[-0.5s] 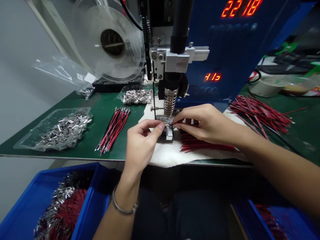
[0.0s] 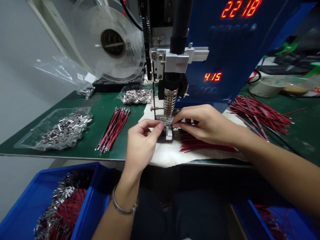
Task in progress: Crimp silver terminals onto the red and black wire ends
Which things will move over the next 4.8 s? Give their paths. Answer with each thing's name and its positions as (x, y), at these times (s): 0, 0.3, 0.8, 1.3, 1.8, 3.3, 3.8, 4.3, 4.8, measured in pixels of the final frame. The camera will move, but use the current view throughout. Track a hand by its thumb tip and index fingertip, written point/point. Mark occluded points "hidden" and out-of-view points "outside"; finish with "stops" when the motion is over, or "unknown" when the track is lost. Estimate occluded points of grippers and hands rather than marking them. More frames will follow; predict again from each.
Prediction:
red and black wire pair: (174, 125) (174, 124) (174, 124) (174, 124) (174, 124) (180, 143) (114, 127) (123, 132) (123, 132)
small silver terminal: (166, 125) (166, 124) (166, 124) (166, 124) (166, 124) (173, 142) (109, 91) (136, 114) (136, 114)
left hand: (165, 123)/(164, 125) (165, 123)/(164, 125) (165, 123)/(163, 125) (162, 120)/(159, 125) (151, 115)/(156, 131) (191, 143)/(195, 150) (113, 115)/(113, 127) (109, 112)/(96, 121) (75, 133)/(70, 128)
right hand: (177, 126)/(172, 128) (177, 125)/(173, 127) (177, 125)/(172, 128) (177, 125)/(173, 127) (177, 125)/(173, 127) (187, 145)/(182, 144) (192, 129)/(191, 129) (195, 131)/(189, 135) (192, 129)/(184, 132)

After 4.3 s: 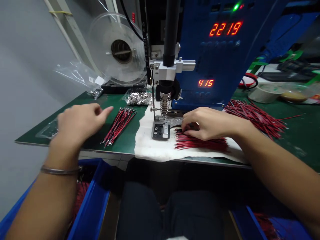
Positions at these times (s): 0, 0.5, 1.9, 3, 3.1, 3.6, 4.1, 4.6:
red and black wire pair: (178, 127) (177, 127) (170, 123) stops
left hand: (115, 111)/(103, 118) (84, 128)/(80, 123) (161, 118)/(159, 119) (162, 120)/(161, 120) stops
right hand: (189, 131)/(185, 134) (187, 129)/(180, 131) (172, 124)/(171, 125) stops

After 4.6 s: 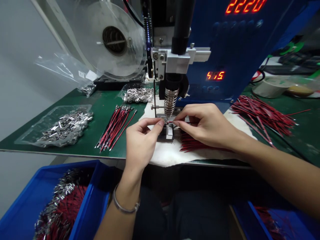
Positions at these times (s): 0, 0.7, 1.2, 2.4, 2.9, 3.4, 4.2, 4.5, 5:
left hand: (165, 121)/(163, 120) (165, 121)/(163, 121) (165, 121)/(163, 121) (165, 121)/(163, 123) (166, 121)/(164, 124) (148, 119)/(146, 129) (151, 122)/(148, 131) stops

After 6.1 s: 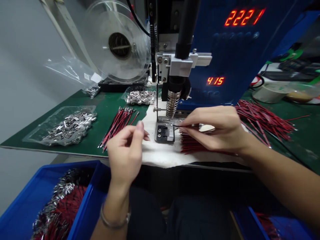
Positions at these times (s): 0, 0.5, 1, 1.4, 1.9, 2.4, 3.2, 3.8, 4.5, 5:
red and black wire pair: (182, 127) (181, 141) (129, 119) (127, 117) hidden hidden hidden hidden hidden hidden
red and black wire pair: hidden hidden (185, 128) (184, 128) (184, 128) (185, 129) (183, 128) (176, 126) stops
small silver terminal: (170, 125) (160, 112) hidden hidden hidden hidden hidden hidden hidden hidden
small silver terminal: hidden hidden hidden hidden hidden hidden (148, 121) (167, 124) stops
left hand: (147, 127)/(152, 138) (176, 140)/(177, 138) (133, 123)/(129, 125) (132, 121)/(124, 124) (74, 118)/(64, 123) unknown
right hand: (184, 131)/(181, 132) (189, 138)/(184, 139) (196, 134)/(194, 135) (195, 137)/(193, 137) (197, 135)/(193, 137) (196, 134)/(192, 136) (191, 128)/(185, 130) (176, 127)/(176, 129) stops

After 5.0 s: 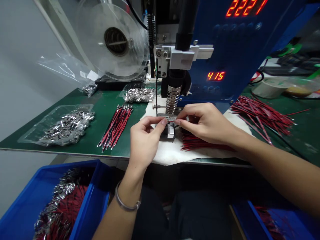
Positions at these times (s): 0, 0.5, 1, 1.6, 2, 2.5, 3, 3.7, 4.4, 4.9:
left hand: (168, 119)/(165, 119) (167, 120)/(166, 119) (167, 120)/(166, 119) (167, 120)/(166, 120) (168, 120)/(166, 120) (167, 120)/(166, 119) (166, 120)/(166, 119) (167, 120)/(165, 122) (165, 120)/(163, 123) (162, 119)/(159, 123)

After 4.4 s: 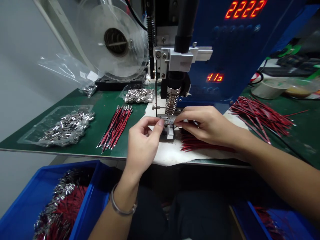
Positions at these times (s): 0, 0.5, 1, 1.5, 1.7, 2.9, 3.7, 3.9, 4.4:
left hand: (164, 121)/(163, 123) (162, 120)/(159, 124) (162, 120)/(159, 124) (161, 120)/(159, 125) (161, 120)/(159, 125) (161, 120)/(159, 126) (153, 117)/(154, 122) (166, 134)/(169, 132) (148, 121)/(151, 130)
right hand: (180, 124)/(174, 127) (180, 124)/(174, 127) (180, 124)/(174, 126) (179, 124)/(174, 125) (179, 124)/(174, 125) (180, 125)/(175, 127) (183, 126)/(179, 130) (181, 131)/(176, 134) (181, 128)/(178, 129)

